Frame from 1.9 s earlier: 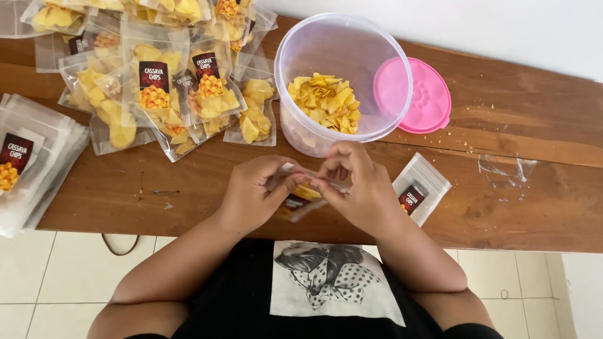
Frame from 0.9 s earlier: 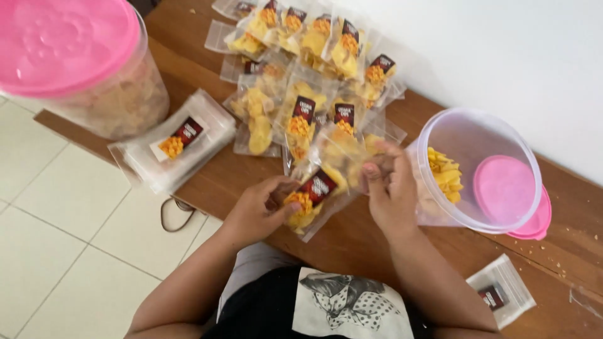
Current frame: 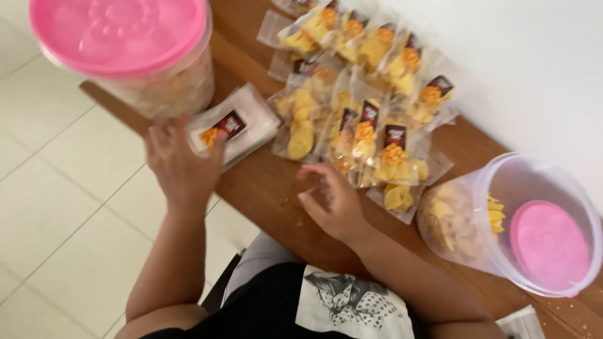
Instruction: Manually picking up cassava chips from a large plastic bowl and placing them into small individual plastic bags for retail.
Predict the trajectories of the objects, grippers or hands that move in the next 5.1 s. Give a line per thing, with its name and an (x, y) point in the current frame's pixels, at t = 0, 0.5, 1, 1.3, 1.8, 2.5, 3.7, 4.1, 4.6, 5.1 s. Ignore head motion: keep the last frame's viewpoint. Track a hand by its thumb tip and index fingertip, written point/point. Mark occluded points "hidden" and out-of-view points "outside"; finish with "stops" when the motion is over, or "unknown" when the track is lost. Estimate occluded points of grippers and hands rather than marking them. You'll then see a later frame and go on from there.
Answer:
stack of empty plastic bags: (229, 127) (233, 139) (240, 146) (262, 177) (531, 334) (536, 327) (560, 320) stops
clear labelled zip bag: hidden hidden (244, 144) (265, 174) (494, 331) (526, 321) (540, 323) (465, 303) (439, 294) (444, 294)
left hand: (225, 135)/(188, 121) (205, 161)/(185, 142) (223, 159)/(205, 160) (255, 206)/(228, 197) outside/(458, 298) (497, 336)/(495, 288) (457, 320)/(464, 308) (450, 331)/(510, 293) (440, 302)/(484, 281) (442, 305)/(491, 282)
right hand: (298, 195)/(303, 167) (258, 166)/(269, 157) (250, 159)/(255, 154) (260, 189)/(274, 169) outside/(502, 328) (518, 330)/(541, 337) (586, 331)/(581, 334) (487, 301)/(494, 301) (481, 292)/(482, 291) (474, 281)/(486, 279)

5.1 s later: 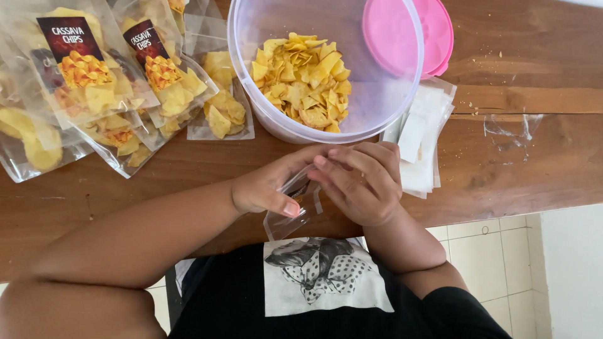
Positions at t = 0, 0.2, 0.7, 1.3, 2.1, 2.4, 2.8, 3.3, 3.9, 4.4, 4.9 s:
clear labelled zip bag: (294, 201) (294, 201) (294, 202) (317, 212) (348, 254) (318, 183) (316, 170) (310, 163) (308, 168) (323, 207) (310, 220)
left hand: (296, 214)/(343, 145) (294, 211)/(342, 144) (296, 202)/(345, 149) (328, 234)/(360, 160) (331, 247)/(332, 239) (350, 250)/(327, 221) (332, 190)/(321, 207) (313, 185)/(306, 193) (300, 176)/(286, 181) (330, 232)/(346, 181) (329, 247)/(347, 209)
right hand: (315, 165)/(320, 156) (313, 166)/(319, 157) (311, 173)/(318, 164) (334, 194)/(326, 195) (333, 223)/(344, 248) (334, 238)/(335, 231) (309, 200)/(335, 197) (321, 181)/(337, 200) (335, 176)/(351, 201) (349, 213)/(371, 220) (325, 240)/(337, 223)

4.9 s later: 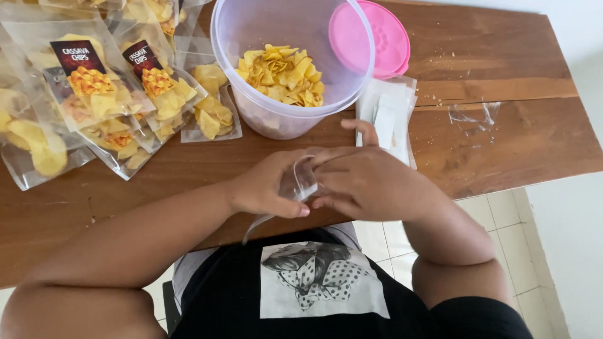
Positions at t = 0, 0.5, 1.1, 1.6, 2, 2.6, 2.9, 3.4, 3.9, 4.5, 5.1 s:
clear labelled zip bag: (294, 188) (303, 176) (297, 155) (296, 148) (281, 145) (287, 156) (286, 167) (285, 157) (280, 169) (280, 164) (285, 150)
handful of yellow chips: hidden hidden hidden hidden hidden (310, 64) (323, 51) (326, 67) (302, 137) hidden hidden
left hand: (314, 212)/(326, 178) (312, 205)/(325, 143) (298, 188)/(321, 124) (296, 179)/(318, 118) (287, 160)/(308, 114) (290, 165)/(316, 119) (288, 168)/(316, 126) (296, 160)/(315, 121) (291, 184)/(314, 158) (287, 175)/(291, 163) (300, 176)/(306, 116)
right hand: (308, 203)/(317, 187) (324, 121)/(320, 119) (281, 123)/(258, 107) (273, 116)/(272, 103) (307, 88)/(285, 100) (305, 82)/(294, 70) (313, 65)/(306, 47) (316, 80)/(322, 60) (309, 147)/(296, 128) (279, 147)/(289, 150) (317, 112)/(307, 91)

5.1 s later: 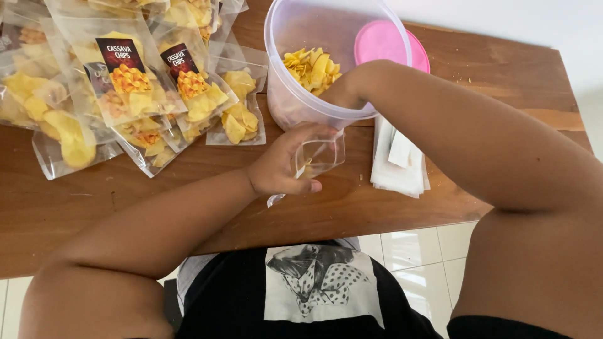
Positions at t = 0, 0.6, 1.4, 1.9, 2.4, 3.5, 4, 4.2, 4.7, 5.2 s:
clear labelled zip bag: (311, 162) (313, 163) (307, 170) (317, 180) (304, 178) (302, 198) (310, 193) (301, 181) (295, 160) (292, 159)
handful of yellow chips: hidden hidden (346, 98) (361, 96) (366, 91) (333, 159) (308, 192) hidden hidden hidden
left hand: (323, 188)/(334, 131) (325, 186)/(337, 134) (317, 175)/(338, 139) (331, 173)/(343, 134) (306, 186)/(339, 145) (308, 204)/(336, 180) (313, 205)/(343, 167) (307, 194)/(335, 151) (290, 166)/(320, 130) (287, 165)/(317, 124)
right hand: (340, 126)/(329, 105) (332, 141)/(338, 138) (352, 112)/(328, 106) (355, 122)/(334, 97) (349, 109)/(344, 87) (322, 187)/(323, 158) (316, 164)/(329, 148) (343, 78)/(352, 79) (323, 122)/(307, 118) (323, 120)/(319, 129)

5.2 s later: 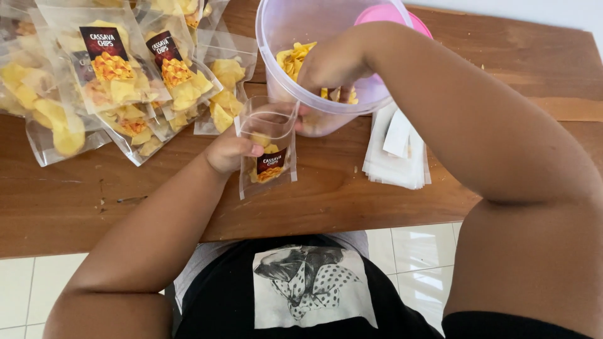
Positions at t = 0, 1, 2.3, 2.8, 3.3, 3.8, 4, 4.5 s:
clear labelled zip bag: (269, 148) (268, 158) (266, 170) (268, 173) (271, 175) (267, 167) (275, 166) (272, 156)
handful of yellow chips: hidden (352, 88) (291, 124) (294, 137) (275, 170) hidden hidden hidden
left hand: (262, 153)/(297, 111) (262, 160)/(303, 119) (265, 178)/(298, 148) (267, 189)/(303, 153) (261, 193)/(309, 157) (265, 186)/(303, 140) (280, 187)/(305, 147) (278, 171)/(302, 116)
right hand: (300, 107)/(300, 116) (355, 105)/(339, 88) (276, 149)/(265, 130) (286, 171)/(270, 157) (252, 154)/(268, 148) (272, 64)/(269, 78) (324, 94)/(313, 89) (322, 127)/(316, 119)

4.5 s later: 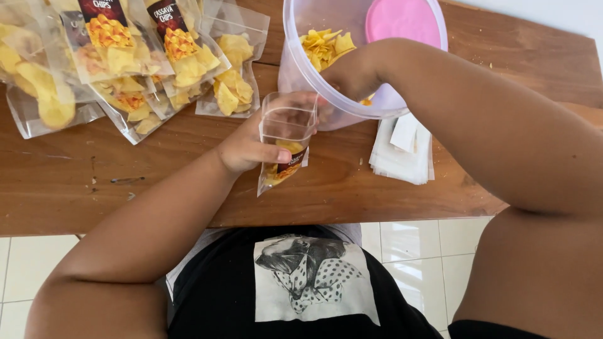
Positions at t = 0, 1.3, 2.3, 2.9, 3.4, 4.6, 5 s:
clear labelled zip bag: (285, 143) (285, 156) (283, 144) (282, 146) (282, 156) (281, 147) (296, 174)
handful of yellow chips: hidden hidden hidden (351, 87) (370, 43) (282, 138) hidden
left hand: (291, 159)/(318, 102) (282, 162)/(320, 128) (280, 148)/(320, 106) (278, 147)/(321, 109) (280, 165)/(325, 124) (288, 149)/(309, 129) (311, 152)/(308, 139)
right hand: (332, 116)/(325, 106) (293, 130)/(290, 118) (325, 119)/(340, 116) (359, 96)/(334, 100) (357, 61)/(367, 44) (375, 81)/(370, 64) (326, 149)/(329, 145)

